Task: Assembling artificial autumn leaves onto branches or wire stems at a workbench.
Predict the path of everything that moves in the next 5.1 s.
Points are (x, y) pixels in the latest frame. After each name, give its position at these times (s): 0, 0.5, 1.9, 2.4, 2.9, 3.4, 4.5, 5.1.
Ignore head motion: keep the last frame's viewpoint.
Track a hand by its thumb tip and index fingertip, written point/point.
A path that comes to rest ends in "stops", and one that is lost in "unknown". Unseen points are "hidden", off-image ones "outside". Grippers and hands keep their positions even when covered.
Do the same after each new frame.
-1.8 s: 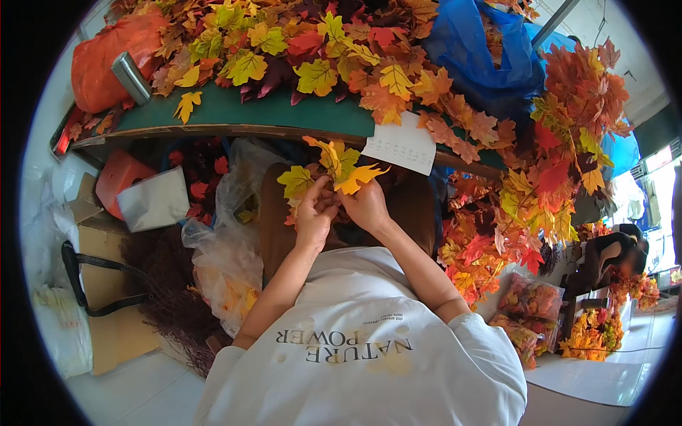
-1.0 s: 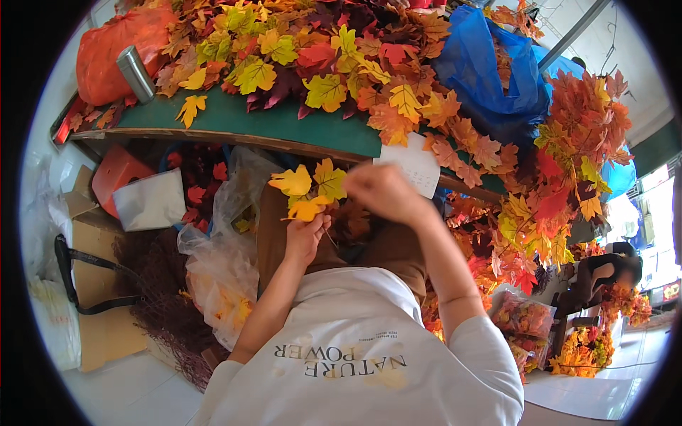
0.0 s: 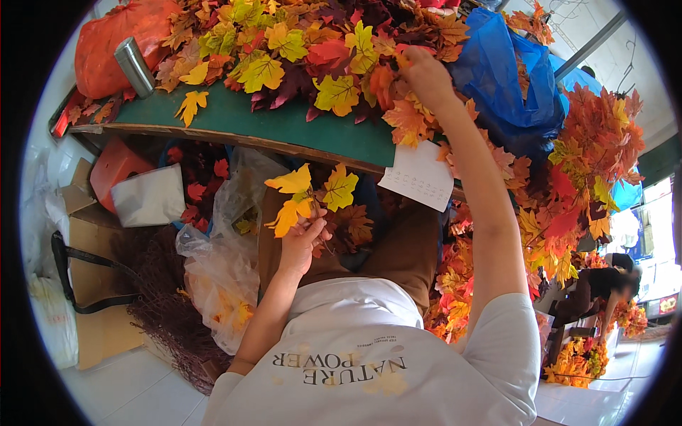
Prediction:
brown wire branch with autumn leaves: (312, 202) (317, 200) (304, 198) (305, 198) (306, 199) (308, 199) (302, 188) (295, 191)
salmon-orange two-leaf sprig: (384, 81) (382, 58) (349, 197) (349, 195) (349, 195) (351, 203) (304, 156) (284, 166)
right hand: (408, 77)/(407, 73) (406, 53)/(412, 50) (347, 207)/(342, 208) (348, 208)/(344, 209) (347, 208)/(344, 210) (345, 214)/(344, 213) (351, 224)/(345, 212) (340, 231)/(347, 213)

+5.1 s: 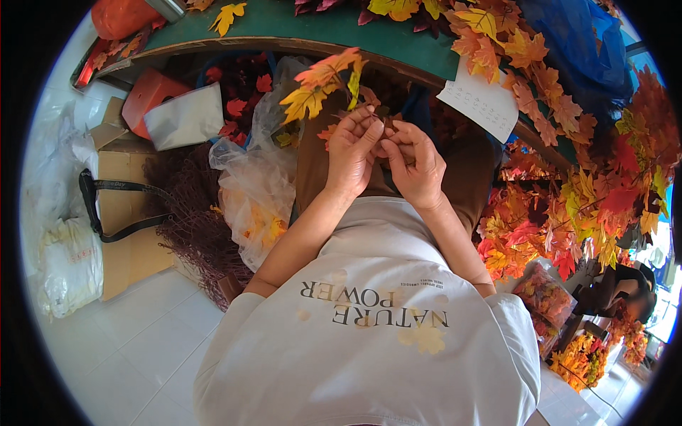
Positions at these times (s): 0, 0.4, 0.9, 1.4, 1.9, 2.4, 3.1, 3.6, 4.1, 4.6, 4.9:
brown wire branch with autumn leaves: (339, 96) (345, 103) (342, 103) (341, 100) (344, 104) (346, 101) (343, 100) (340, 104) (337, 105) (344, 101) (348, 107)
salmon-orange two-leaf sprig: (328, 69) (322, 85) (315, 90) (312, 93) (318, 95) (320, 93) (306, 78) (315, 72) (315, 82) (319, 77) (320, 87)
red and purple two-leaf sprig: hidden outside outside outside outside outside (416, 1) (404, 111) (399, 112) (405, 117) (404, 120)
left hand: (378, 124)/(378, 115) (366, 128)/(374, 129) (362, 120)/(363, 118) (359, 120)/(360, 119) (367, 121)/(368, 121) (369, 120)/(369, 121) (373, 123)/(373, 109) (389, 138)/(387, 122) stops
right hand: (386, 145)/(396, 126) (384, 146)/(384, 134) (432, 14)/(422, 5) outside outside outside (432, 21)/(430, 13) (407, 124)/(398, 126) (404, 126)/(393, 126) (405, 136)/(403, 132) (406, 139)/(403, 134)

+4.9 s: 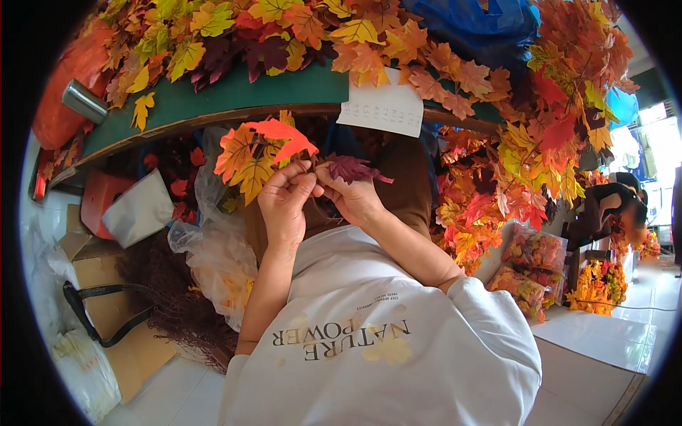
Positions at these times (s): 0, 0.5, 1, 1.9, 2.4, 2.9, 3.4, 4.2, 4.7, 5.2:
brown wire branch with autumn leaves: (264, 162) (271, 157) (278, 157) (274, 163) (304, 159) (303, 157) (300, 156) (275, 162) (246, 168) (252, 168)
salmon-orange two-leaf sprig: (234, 152) (246, 146) (256, 148) hidden hidden hidden hidden hidden hidden hidden
red and purple two-leaf sprig: (317, 154) (321, 155) (331, 154) (259, 162) (300, 152) (301, 151) (291, 149) (259, 167) (228, 172) (232, 169)
amber-orange two-leaf sprig: hidden hidden hidden hidden (387, 12) (385, 4) outside outside (286, 122) (292, 146)
loose orange maple leaf piece: hidden hidden hidden hidden hidden hidden hidden hidden (318, 86) (328, 136)
left hand: (311, 177)/(306, 164) (314, 176)/(312, 158) (323, 180)/(322, 161) (276, 177)/(282, 180) (298, 179)/(298, 171) (302, 183)/(304, 176) (305, 182)/(306, 178) (281, 178)/(288, 167) (268, 168)/(278, 167) (260, 167)/(277, 161)
right hand: (326, 171)/(323, 167) (327, 170)/(328, 171) (330, 170)/(329, 169) (365, 93)/(359, 87) outside/(388, 2) outside outside outside (297, 170)/(278, 158) (313, 189)/(292, 189)

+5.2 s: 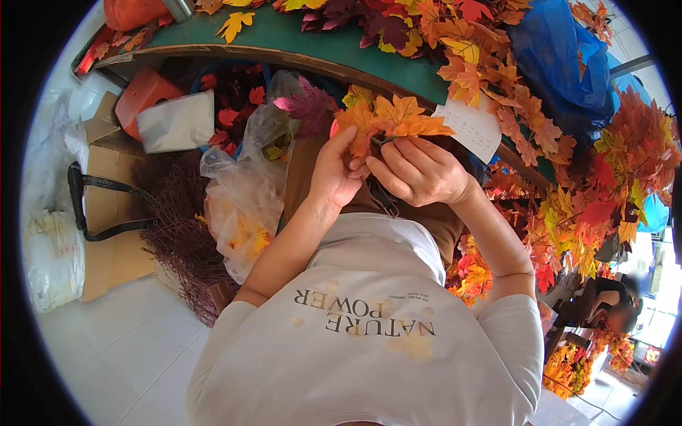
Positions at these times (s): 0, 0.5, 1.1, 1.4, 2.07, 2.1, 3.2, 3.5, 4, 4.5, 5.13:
brown wire branch with autumn leaves: (336, 122) (340, 122) (347, 115) (351, 117) (386, 125) (387, 123) (381, 133) (380, 131) (392, 133) (375, 124) (355, 134)
red and purple two-leaf sprig: (317, 114) (321, 113) (325, 105) (329, 106) (368, 109) (369, 108) (374, 122) (376, 122) (382, 120) (357, 113) (330, 145)
amber-orange two-leaf sprig: (386, 119) (405, 127) (408, 128) (409, 133) (464, 149) (456, 146) (421, 146) (424, 148) (433, 167) (416, 147) (381, 127)
loose orange maple leaf piece: (428, 126) (454, 110) (561, 47) hidden hidden hidden hidden hidden hidden hidden hidden
left hand: (344, 124)/(362, 126) (363, 130)/(372, 134) (365, 126)/(371, 128) (377, 132)/(381, 132) (404, 164)/(408, 148) (405, 165)/(409, 149) (411, 172)/(410, 152) (409, 173)/(410, 154) (409, 170)/(411, 153) (395, 159)/(397, 151) (374, 149)/(372, 144)
right hand: (391, 166)/(376, 157) (438, 152)/(430, 127) (580, 68)/(579, 56) (419, 172)/(408, 188) (462, 162)/(465, 152) (454, 162)/(456, 152) (423, 167)/(423, 159) (421, 169)/(423, 160) (417, 173)/(421, 167) (404, 166)/(406, 153) (396, 171)/(397, 146)

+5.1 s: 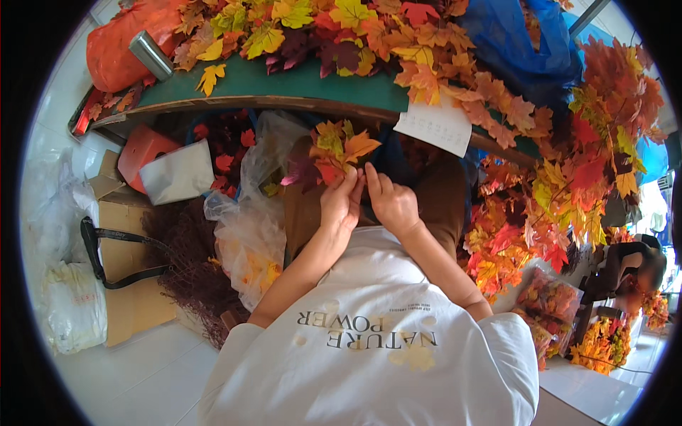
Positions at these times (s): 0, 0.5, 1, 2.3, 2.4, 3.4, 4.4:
brown wire branch with autumn leaves: (332, 158) (342, 151) (336, 158) (331, 147) (331, 146) (332, 152) (357, 154)
red and purple two-leaf sprig: (312, 173) (326, 158) (329, 167) (307, 161) (307, 161) (310, 164) (324, 166)
amber-orange two-leaf sprig: (355, 146) (358, 134) (327, 139) (330, 123) (330, 123) (337, 126) (371, 134)
yellow-green two-leaf sprig: (351, 13) (351, 13) (353, 13) (374, 145) (375, 146) (376, 159) (398, 165)
left hand: (353, 167)/(351, 164) (352, 168)/(354, 166) (342, 166)/(340, 162) (366, 168)/(364, 157) (368, 170)/(365, 159) (372, 174)/(367, 166) (387, 188)/(383, 175)
right hand: (377, 183)/(372, 160) (378, 190)/(373, 170) (375, 15)/(372, 4) (387, 153)/(378, 151) (387, 156)/(377, 155) (386, 171)/(376, 170) (397, 175)/(383, 177)

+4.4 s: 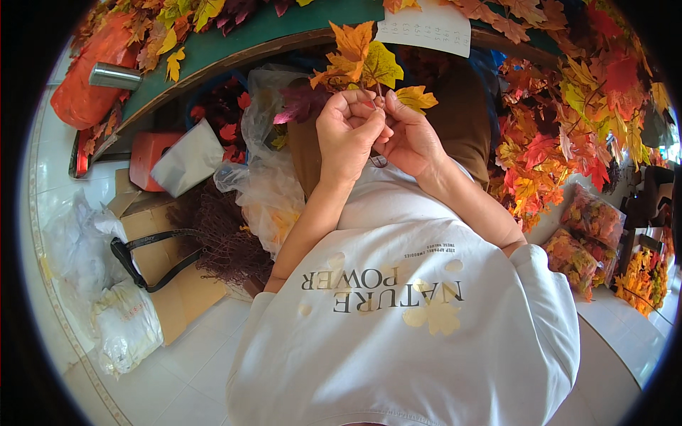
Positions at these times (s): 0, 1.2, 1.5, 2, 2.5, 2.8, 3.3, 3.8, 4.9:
brown wire branch with autumn leaves: (336, 80) (328, 83) (333, 82) (352, 82) (351, 83) (348, 80) (356, 82) (356, 84) (343, 87)
red and purple two-leaf sprig: (300, 103) (299, 105) (305, 99) (317, 94) (316, 96) (319, 95) (324, 102) (326, 102) (317, 103)
amber-orange two-leaf sprig: (345, 53) (331, 60) (343, 58) (375, 57) (375, 57) (362, 53) (379, 56) (390, 66) (349, 62)
yellow-green two-leaf sprig: (392, 81) (385, 88) (389, 96) (407, 76) (401, 80) (404, 93) (415, 84) (408, 89) (408, 85)
left hand: (382, 109)/(373, 96) (367, 97)/(362, 90) (371, 104)/(367, 97) (383, 105)/(384, 102) (377, 104)/(380, 101) (372, 102)/(377, 96) (381, 106)/(384, 103) (389, 112)/(388, 102) (372, 106)/(370, 96)
right hand: (393, 92)/(376, 98) (385, 101)/(374, 109) (381, 111)/(380, 108) (405, 96)/(395, 95) (396, 100)/(388, 100) (392, 106)/(388, 98) (404, 100)/(391, 101) (404, 102)/(393, 104) (402, 100)/(398, 96)

